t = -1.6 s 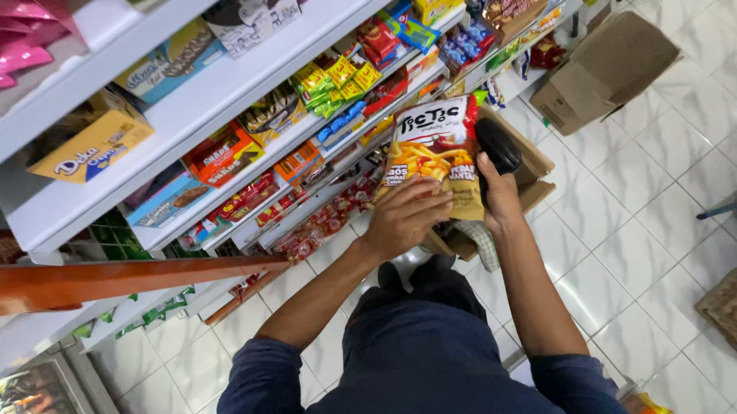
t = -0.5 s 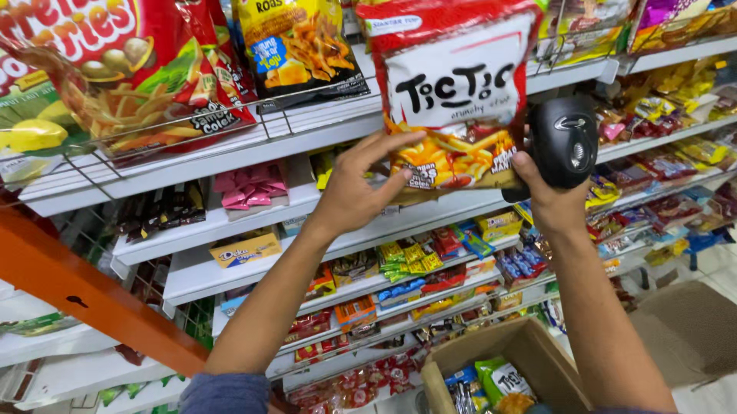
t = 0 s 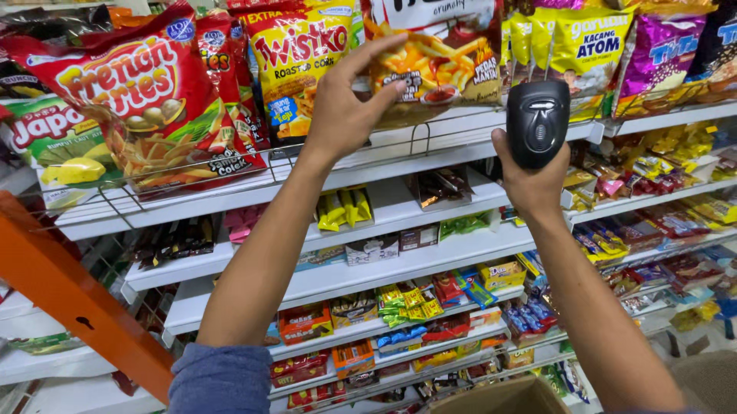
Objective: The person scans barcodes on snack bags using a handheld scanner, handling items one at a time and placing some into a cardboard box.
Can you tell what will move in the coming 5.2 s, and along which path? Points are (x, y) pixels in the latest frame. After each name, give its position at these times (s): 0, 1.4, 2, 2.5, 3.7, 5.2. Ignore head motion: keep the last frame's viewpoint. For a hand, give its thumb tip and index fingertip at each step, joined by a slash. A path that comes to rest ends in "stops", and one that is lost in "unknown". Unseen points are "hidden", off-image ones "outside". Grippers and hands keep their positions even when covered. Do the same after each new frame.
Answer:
red TicTic snack bag: (435, 40) (412, 48) (429, 43) hidden hidden hidden
black handheld barcode scanner: (537, 122) (470, 129) (487, 127) (579, 282) outside outside
left hand: (402, 89)/(401, 36) (425, 83)/(412, 84) (477, 91)/(459, 90) (537, 278)/(545, 256) outside outside
right hand: (495, 134)/(513, 128) (458, 147)/(476, 96) (469, 147)/(496, 95) (545, 287)/(550, 262) outside outside

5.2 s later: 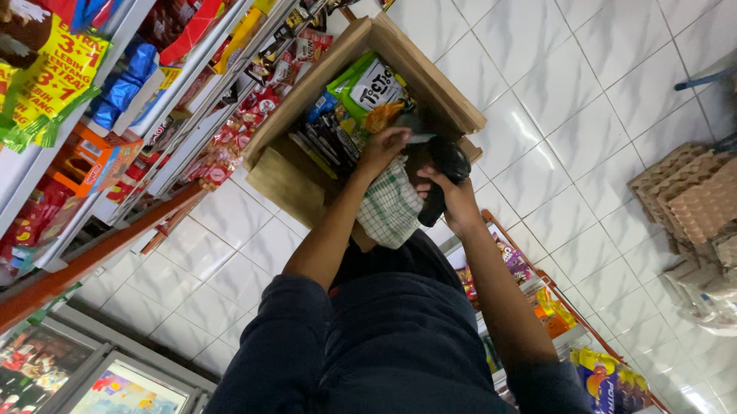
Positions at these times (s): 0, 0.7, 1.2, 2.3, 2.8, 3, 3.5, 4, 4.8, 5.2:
black handheld barcode scanner: (447, 164) (464, 154) (457, 160) (418, 155) (372, 178) (360, 201) (387, 230) (408, 250) (336, 276) (333, 274)
green TicTic snack bag: (372, 94) (372, 94) (372, 94) (369, 138) (346, 121) (321, 122) (323, 142) (346, 144) (330, 132) (334, 127)
blue spray bottle: (410, 127) (426, 121) (417, 127) (380, 196) stops
green and white checked cloth: (389, 205) (389, 205) (389, 205) (389, 205) (389, 205) (389, 205) (369, 211) (380, 188) (350, 175) (353, 164)
left hand: (408, 140)/(408, 132) (432, 123)/(428, 127) (386, 116)/(396, 122) (368, 166)/(353, 155) (345, 209)/(334, 180) (334, 211)/(319, 184) (321, 225)/(313, 200) (326, 248)/(323, 218) (301, 254)/(300, 222) (317, 258)/(317, 232)
right hand: (433, 173)/(429, 168) (446, 159)/(441, 153) (436, 166)/(432, 159) (404, 170)/(403, 163) (355, 200)/(358, 187) (341, 225)/(343, 208) (381, 243)/(396, 228) (373, 254)/(385, 249) (323, 280)/(333, 249) (321, 284)/(334, 253)

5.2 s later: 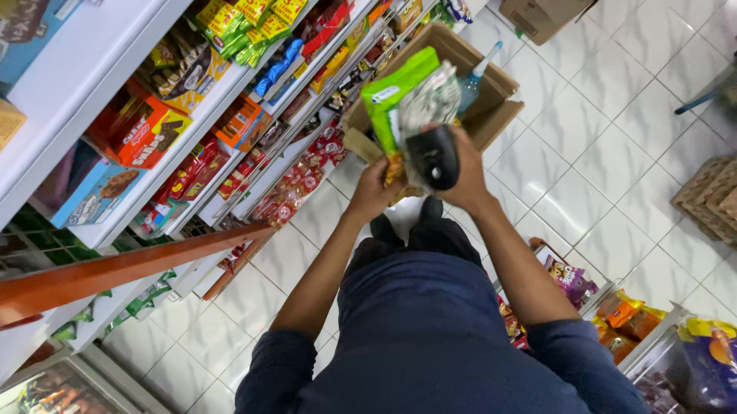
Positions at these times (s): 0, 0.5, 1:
black handheld barcode scanner: (433, 158) (529, 141) (504, 147)
green TicTic snack bag: (397, 107) (378, 122) (424, 125)
green and white checked cloth: (428, 106) (469, 147) (453, 156)
left hand: (405, 180)/(404, 157) (368, 174)/(364, 143) (410, 165)/(400, 129)
right hand: (421, 173)/(435, 133) (499, 159)/(503, 140) (470, 167)/(475, 143)

